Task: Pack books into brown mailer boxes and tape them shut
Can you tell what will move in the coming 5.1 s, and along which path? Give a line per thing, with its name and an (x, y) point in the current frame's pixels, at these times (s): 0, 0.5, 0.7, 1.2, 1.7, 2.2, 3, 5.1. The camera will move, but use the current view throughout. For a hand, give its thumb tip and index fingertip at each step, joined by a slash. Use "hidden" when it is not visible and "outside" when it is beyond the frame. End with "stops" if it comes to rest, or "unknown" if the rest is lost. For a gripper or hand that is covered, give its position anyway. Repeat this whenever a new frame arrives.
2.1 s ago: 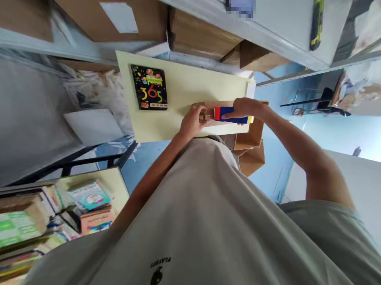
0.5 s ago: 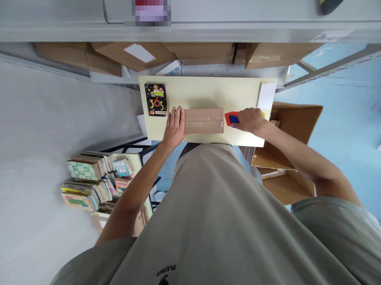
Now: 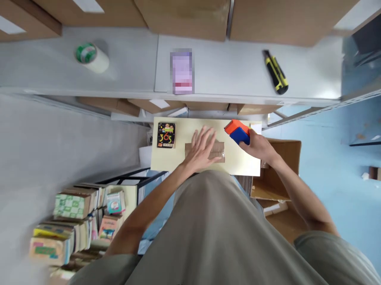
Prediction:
orange and blue tape dispenser: (238, 132) (228, 70) (228, 70) (233, 69) stops
brown mailer box: (205, 152) (205, 152) (205, 152) (206, 151) (204, 142) (203, 142) (203, 137) hidden
left hand: (219, 157)/(217, 131) (231, 112)/(231, 79) (214, 127)/(210, 107) (197, 153)/(191, 155) (186, 150)/(187, 153) (185, 152)/(187, 147) (186, 140)/(184, 140) unknown
right hand: (240, 141)/(243, 137) (225, 85)/(231, 68) (228, 84)/(234, 60) (215, 152)/(226, 148) (223, 149)/(224, 147) (222, 151)/(220, 149) (216, 143)/(220, 144) (219, 134)/(222, 129)

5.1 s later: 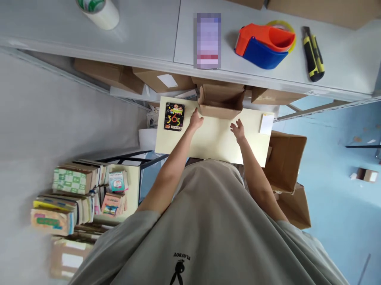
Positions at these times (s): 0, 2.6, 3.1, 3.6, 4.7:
white foam wrapping sheet: hidden (167, 129) (128, 130) (29, 126) (162, 128)
right hand: (230, 122)/(232, 117) (171, 124)/(174, 120) (124, 124)/(133, 121) (38, 106)/(33, 108) unknown

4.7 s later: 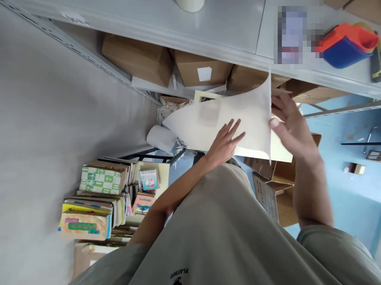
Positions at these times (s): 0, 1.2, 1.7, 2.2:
white foam wrapping sheet: (229, 119) (237, 131) (226, 127) (207, 125)
left hand: (234, 145)/(250, 132) (215, 143)/(207, 133) (201, 133)/(201, 129) unknown

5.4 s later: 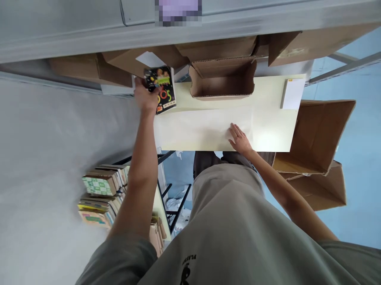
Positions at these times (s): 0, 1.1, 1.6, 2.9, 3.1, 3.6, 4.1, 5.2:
black 365 book: (161, 89) (222, 126) (214, 125) (212, 124) (210, 123) (212, 124) (214, 123) (192, 124)
white foam wrapping sheet: (202, 128) (197, 129) (193, 129) (187, 129) (185, 129) (186, 129) (183, 127) (172, 127)
left hand: (159, 90)/(148, 82) (219, 121)/(214, 121) (211, 119)/(206, 119) (223, 137)/(218, 128) (219, 135)/(216, 132) (211, 134)/(210, 128) (220, 146)/(212, 129) (196, 137)/(197, 145)
right hand: (230, 139)/(227, 128) (230, 132)/(230, 126) (231, 131)/(231, 129) (215, 125)/(222, 110) (211, 126)/(213, 108) (217, 122)/(216, 111) (211, 110)/(218, 114) (187, 110)/(190, 106)

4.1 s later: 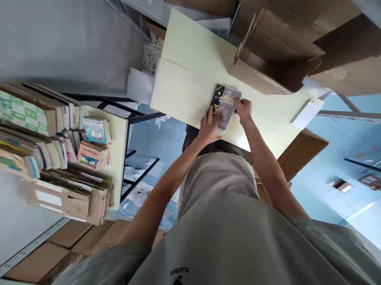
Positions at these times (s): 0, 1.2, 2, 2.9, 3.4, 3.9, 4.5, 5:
black 365 book: (224, 108) (201, 96) (201, 98) stops
white foam wrapping sheet: (193, 93) (179, 86) (178, 83) (219, 104) (219, 104) (184, 84) (175, 80) (182, 85)
yellow and black utility knife: hidden hidden hidden outside outside (205, 110) (197, 93) (195, 97)
left hand: (219, 134)/(220, 112) (198, 113)/(196, 123) (182, 105)/(191, 98) outside (190, 93)/(192, 81) (188, 106)/(190, 92) (186, 96)/(194, 79) (188, 98)/(195, 81)
right hand: (230, 92)/(233, 100) (202, 77)/(207, 75) (199, 96)/(202, 81) outside outside (199, 116)/(206, 107) (187, 94)/(198, 79) (186, 101)/(195, 88)

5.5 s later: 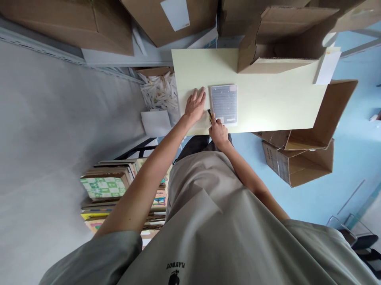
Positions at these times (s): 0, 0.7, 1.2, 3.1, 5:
black 365 book: (224, 105) (224, 105) (224, 105) (207, 94) (194, 79)
white foam wrapping sheet: (210, 105) (222, 106) (222, 106) (206, 94) (197, 82)
yellow and black utility knife: (211, 118) (219, 135) (279, 63) outside outside
left hand: (212, 109)/(208, 91) (216, 110)/(208, 92) (250, 72)/(259, 65) (205, 102)/(204, 103) (194, 87)/(190, 88)
right hand: (214, 127)/(212, 111) (224, 143)/(219, 130) (279, 87)/(288, 62) (210, 95)/(215, 95) (203, 76)/(207, 81)

